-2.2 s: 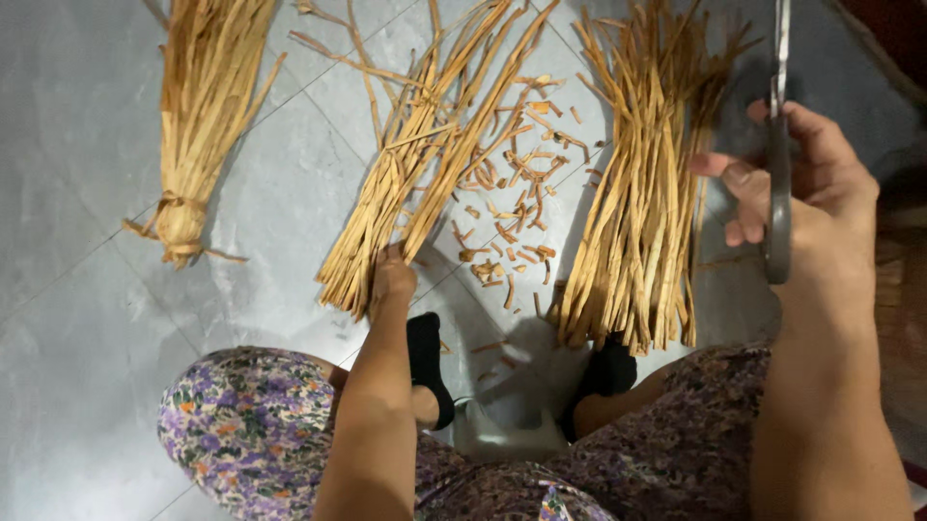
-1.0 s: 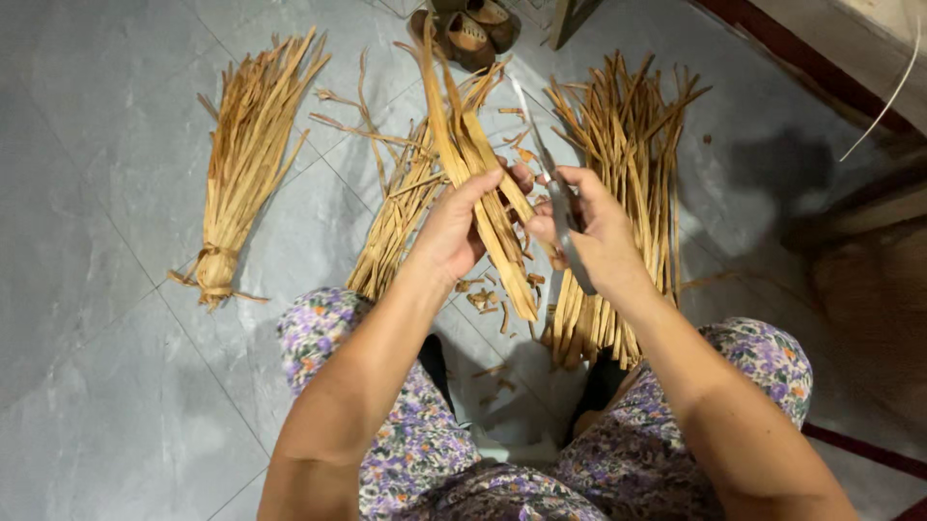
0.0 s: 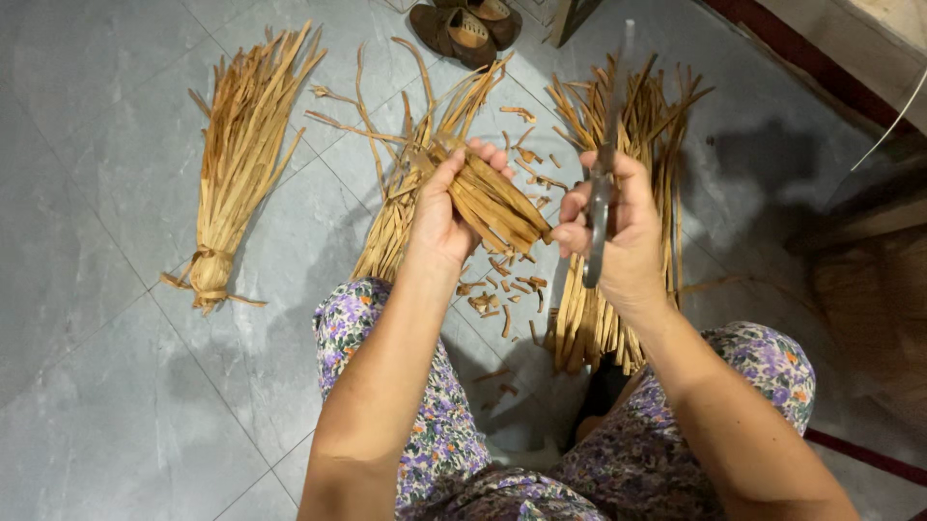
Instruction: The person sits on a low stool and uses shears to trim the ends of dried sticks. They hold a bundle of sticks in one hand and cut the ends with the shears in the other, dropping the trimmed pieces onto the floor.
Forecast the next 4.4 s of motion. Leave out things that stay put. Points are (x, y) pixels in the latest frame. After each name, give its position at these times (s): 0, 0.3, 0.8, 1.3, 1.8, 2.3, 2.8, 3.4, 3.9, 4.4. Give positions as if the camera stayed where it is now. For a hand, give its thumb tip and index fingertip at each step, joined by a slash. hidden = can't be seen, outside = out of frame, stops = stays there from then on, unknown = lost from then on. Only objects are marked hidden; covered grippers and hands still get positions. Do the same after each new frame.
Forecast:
metal shears: (605, 171) (591, 174) (581, 183) (668, 139) (690, 150) (638, 166) (716, 136) (675, 184) (608, 205) (654, 171)
small bunch of dried sticks: (481, 195) (487, 195) (486, 195) (567, 202) (529, 213) (545, 222) (534, 234) (476, 211) (457, 203) (484, 224)
left hand: (460, 152)/(475, 146) (467, 154)/(483, 148) (468, 161)/(487, 153) (524, 197)/(510, 214) (539, 225)/(549, 233) (552, 239)/(558, 219) (534, 259)/(537, 268) (497, 226)/(510, 227) (482, 213)/(488, 216) (501, 237)/(512, 240)
right hand: (556, 227)/(588, 159) (548, 226)/(578, 157) (515, 263)/(573, 164) (580, 188)/(619, 133) (597, 187)/(658, 132) (569, 194)/(623, 146) (645, 164)/(694, 103) (639, 220)/(643, 157) (596, 250)/(591, 193) (618, 217)/(631, 159)

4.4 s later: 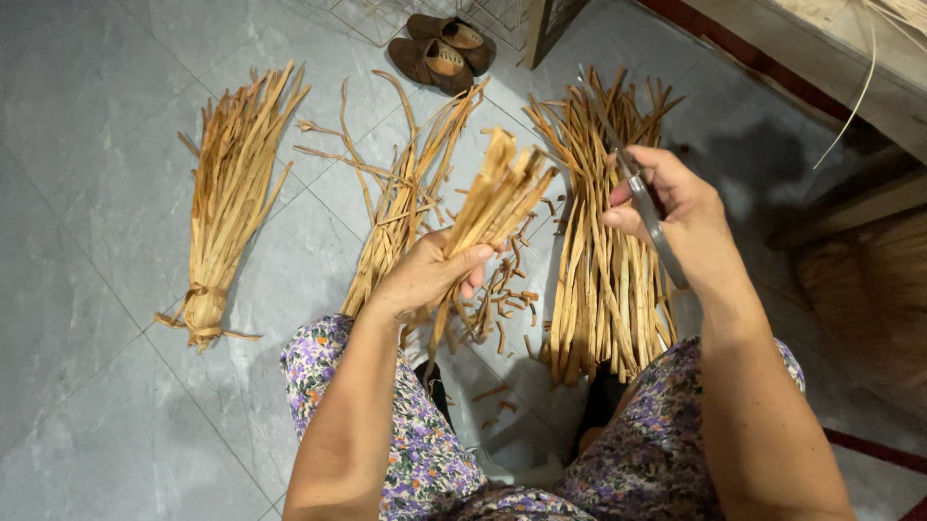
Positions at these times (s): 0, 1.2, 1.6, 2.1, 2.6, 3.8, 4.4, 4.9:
metal shears: (632, 177) (626, 179) (643, 174) (658, 232) (742, 186) (530, 219) (593, 217) (549, 221)
small bunch of dried sticks: (471, 239) (554, 220) (514, 216) (410, 201) (375, 182) (480, 191) (434, 202) (425, 207)
left hand: (488, 251)/(500, 252) (545, 253)/(521, 226) (455, 179)/(495, 183) (277, 156)/(298, 140) (355, 167)/(394, 154) (488, 206)/(475, 194) (444, 196)/(472, 184) (462, 204)/(452, 176)
right hand: (601, 224)/(609, 166) (562, 185)/(595, 146) (573, 212)/(608, 163) (639, 214)/(637, 210) (691, 182)/(718, 167) (527, 272)/(548, 206) (562, 252)/(573, 197) (530, 267)/(539, 211)

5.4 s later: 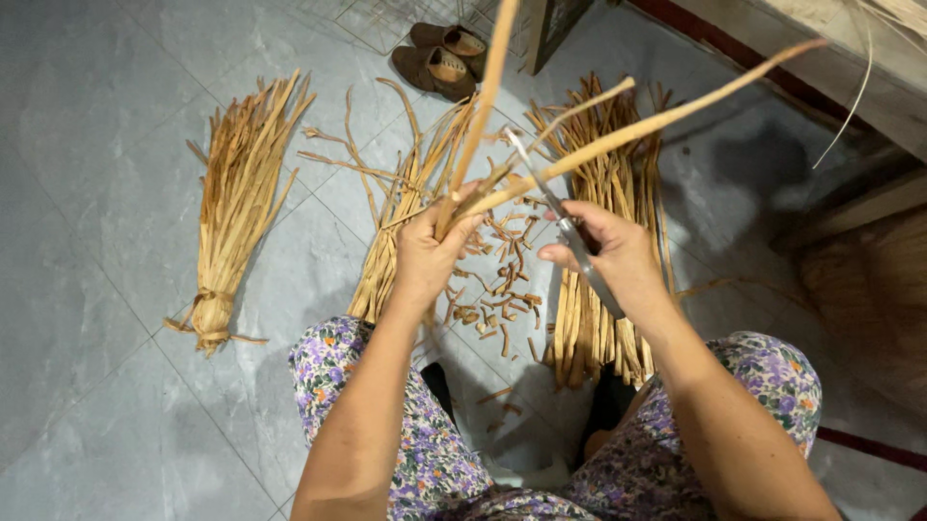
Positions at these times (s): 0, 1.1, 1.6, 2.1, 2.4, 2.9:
metal shears: (565, 224) (674, 174) (683, 157) (540, 218) (535, 188) (482, 269)
small bunch of dried sticks: (449, 217) (384, 228) (342, 252) (378, 326) (311, 264) (305, 294)
left hand: (477, 218)/(470, 186) (420, 223)/(416, 198) (375, 255)/(373, 229) (408, 342)/(420, 316) (345, 260)/(350, 246) (280, 230)/(269, 275)
right hand: (543, 255)/(550, 212) (645, 185)/(635, 172) (662, 181)/(644, 164) (541, 246)/(510, 219) (517, 215)/(518, 204) (577, 433)/(580, 428)

